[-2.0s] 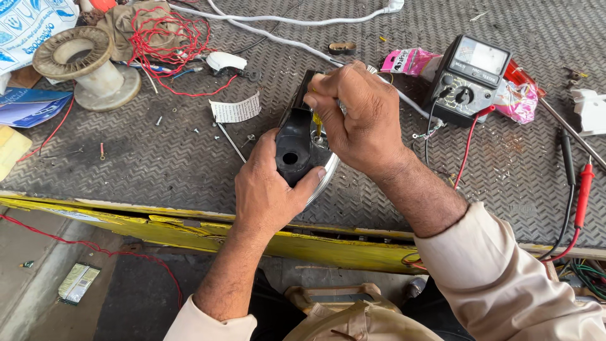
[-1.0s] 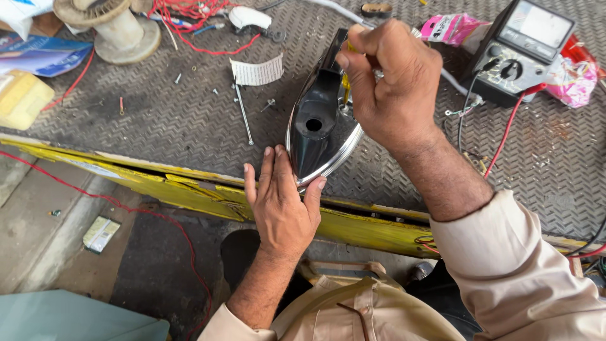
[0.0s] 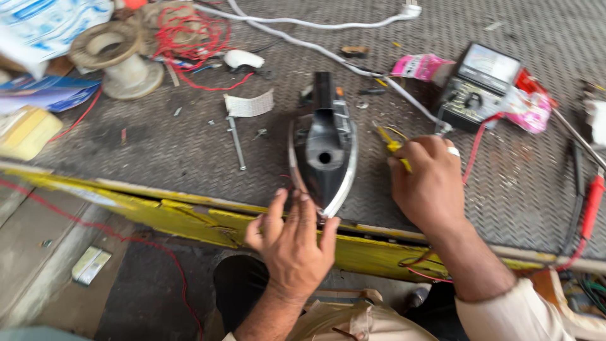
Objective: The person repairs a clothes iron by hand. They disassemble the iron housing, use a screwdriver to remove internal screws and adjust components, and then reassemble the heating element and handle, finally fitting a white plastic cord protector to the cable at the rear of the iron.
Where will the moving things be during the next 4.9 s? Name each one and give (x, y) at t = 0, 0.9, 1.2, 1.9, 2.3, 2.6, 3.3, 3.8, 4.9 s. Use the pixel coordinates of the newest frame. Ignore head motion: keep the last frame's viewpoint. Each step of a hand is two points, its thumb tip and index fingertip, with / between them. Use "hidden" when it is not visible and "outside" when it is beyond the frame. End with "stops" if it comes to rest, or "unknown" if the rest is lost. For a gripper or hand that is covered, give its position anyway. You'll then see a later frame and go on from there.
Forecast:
black and chrome clothes iron: (324, 144) (324, 142) (324, 142) (324, 142) (324, 142) (324, 142) (324, 142) (324, 142) (322, 161)
small yellow screwdriver: (394, 148) (372, 145) stops
small metal screw with washer: (259, 134) hidden hidden hidden hidden hidden hidden (315, 137) (342, 199)
left hand: (331, 217)/(302, 194) (262, 133)/(267, 131) (282, 127)/(281, 121) (313, 135)/(319, 130) (310, 134)/(320, 134) (314, 135)/(319, 136) (317, 137)/(321, 137) (305, 133)/(311, 129) (300, 221)/(316, 222)
right hand: (394, 165)/(402, 159) (359, 192)/(378, 175) (371, 187)/(384, 173) (380, 193)/(396, 178) (379, 192)/(394, 179) (376, 191)/(395, 179) (375, 189)/(389, 177) (407, 154)/(419, 149) (330, 190)/(343, 147)

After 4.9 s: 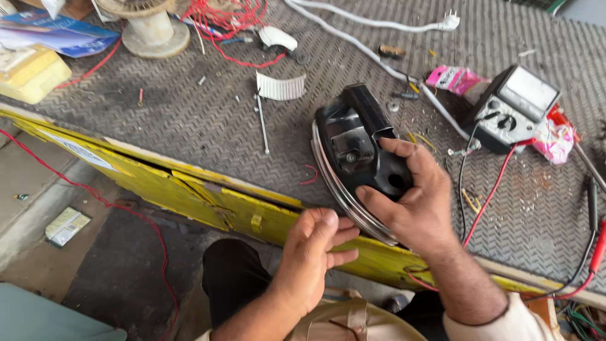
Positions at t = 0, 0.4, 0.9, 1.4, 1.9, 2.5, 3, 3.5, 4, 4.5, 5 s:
black and chrome clothes iron: (360, 156) (373, 193) (376, 185) (387, 132) (437, 119) (510, 112) (504, 107) (514, 105) (503, 107) (502, 108) (522, 112)
small metal screw with washer: (350, 157) (350, 157) (350, 157) (350, 157) (437, 166) hidden hidden hidden hidden hidden hidden
left hand: (328, 214)/(338, 217) (335, 208)/(344, 218) (353, 199)/(361, 208) (377, 134)/(365, 121) (453, 146)/(422, 119) (537, 149)/(493, 74) (525, 146)/(484, 69) (524, 144)/(485, 67) (521, 146)/(474, 73) (516, 146)/(473, 75) (535, 151)/(494, 71)
right hand: (366, 188)/(388, 146) (400, 238)/(412, 195) (402, 223)/(421, 176) (407, 184)/(444, 161) (448, 179)/(464, 166) (495, 161)/(508, 160) (494, 170)/(509, 164) (501, 179)/(526, 158) (500, 177)/(512, 168) (489, 167)/(497, 180) (494, 168)/(501, 168)

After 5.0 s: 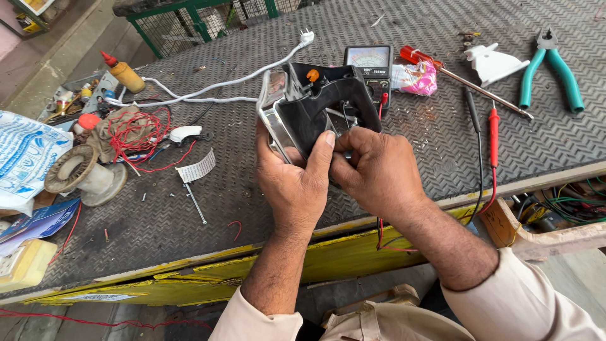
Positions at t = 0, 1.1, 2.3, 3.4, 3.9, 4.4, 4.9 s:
black and chrome clothes iron: (316, 112) (336, 109) (336, 107) (330, 107) (336, 108) stops
left hand: (324, 137)/(271, 106) (349, 133)/(289, 97) (344, 134)/(287, 99) (338, 134)/(285, 101) (343, 135)/(290, 99) stops
right hand: (332, 156)/(341, 151) (346, 151)/(359, 156) (353, 159)/(355, 150) (348, 158)/(355, 153) (348, 157)/(365, 157) (345, 155)/(359, 153) (344, 153)/(355, 153)

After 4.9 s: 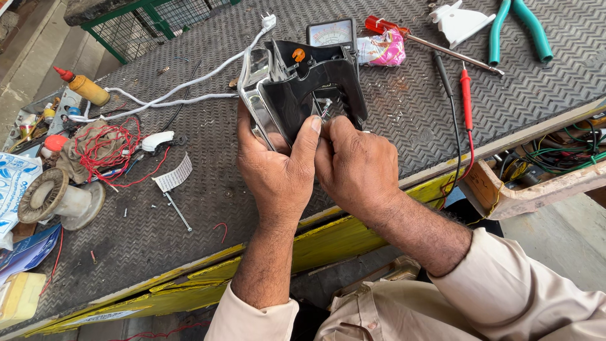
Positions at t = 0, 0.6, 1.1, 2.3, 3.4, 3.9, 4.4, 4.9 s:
black and chrome clothes iron: (300, 93) (301, 93) (240, 136) (236, 192) (242, 195) (233, 198) (237, 195) (240, 194)
small yellow screwdriver: hidden hidden hidden (293, 166) (289, 101) (191, 206) (202, 205) (208, 204)
left hand: (313, 122)/(251, 91) (314, 121)/(253, 92) (241, 151)/(213, 146) (226, 222)/(218, 218) (238, 208)/(239, 204) (230, 206)/(229, 201) (236, 205)/(236, 202) (237, 206)/(239, 202)
right hand: (317, 139)/(329, 138) (321, 146)/(326, 140) (267, 196)/(267, 159) (281, 227)/(258, 200) (306, 111)/(305, 97) (210, 195)/(192, 190) (225, 186)/(208, 190) (231, 183)/(209, 189)

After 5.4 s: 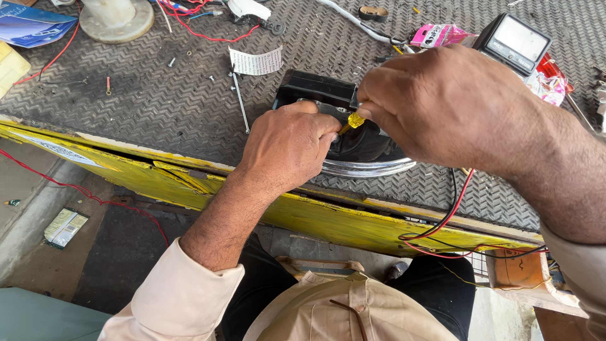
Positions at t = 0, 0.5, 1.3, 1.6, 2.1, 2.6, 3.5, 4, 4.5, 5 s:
black and chrome clothes iron: (343, 125) (342, 125) (340, 123) (344, 124) (343, 124) (336, 126) (371, 119) (371, 127) (367, 120) (375, 125)
small yellow screwdriver: (354, 121) (353, 118) (353, 105) (352, 115) (349, 113) (340, 116) outside (542, 141) (537, 157) (537, 157)
small metal screw with washer: hidden (334, 139) (330, 139) (335, 138) (335, 139) (331, 140) (378, 128) stops
long red-handled screwdriver: (572, 102) (572, 102) (572, 102) (572, 102) (572, 102) (572, 102) (572, 102) (572, 102) (572, 102) (603, 101)
left hand: (334, 136)/(334, 130) (330, 134)/(328, 129) (315, 136)/(313, 129) (297, 123)/(295, 116) (285, 122)/(282, 115) (290, 114)/(284, 85) (365, 108)/(378, 70) (368, 112)/(371, 73) (333, 126)/(318, 72) (336, 151)/(322, 73)
right hand: (362, 116)/(377, 103) (355, 115)/(350, 90) (356, 113)/(371, 95) (349, 111)/(367, 97) (352, 119)/(365, 101) (345, 116)/(360, 101) outside (522, 156)/(538, 159) (533, 87)/(546, 64) (558, 112)/(548, 63)

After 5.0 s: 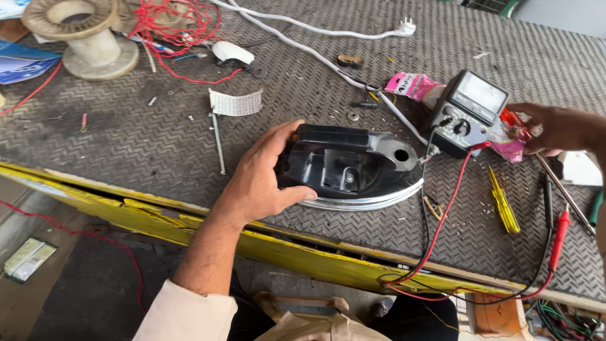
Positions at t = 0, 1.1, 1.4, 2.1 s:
long red-handled screwdriver: (542, 161) (596, 111) outside (578, 52)
left hand: (311, 192)/(296, 120) (381, 221)/(355, 148) (394, 209)/(362, 165) (385, 167)/(390, 139)
right hand: (524, 151)/(512, 106) (558, 104)/(572, 104) (593, 87)/(599, 85) (575, 8)/outside

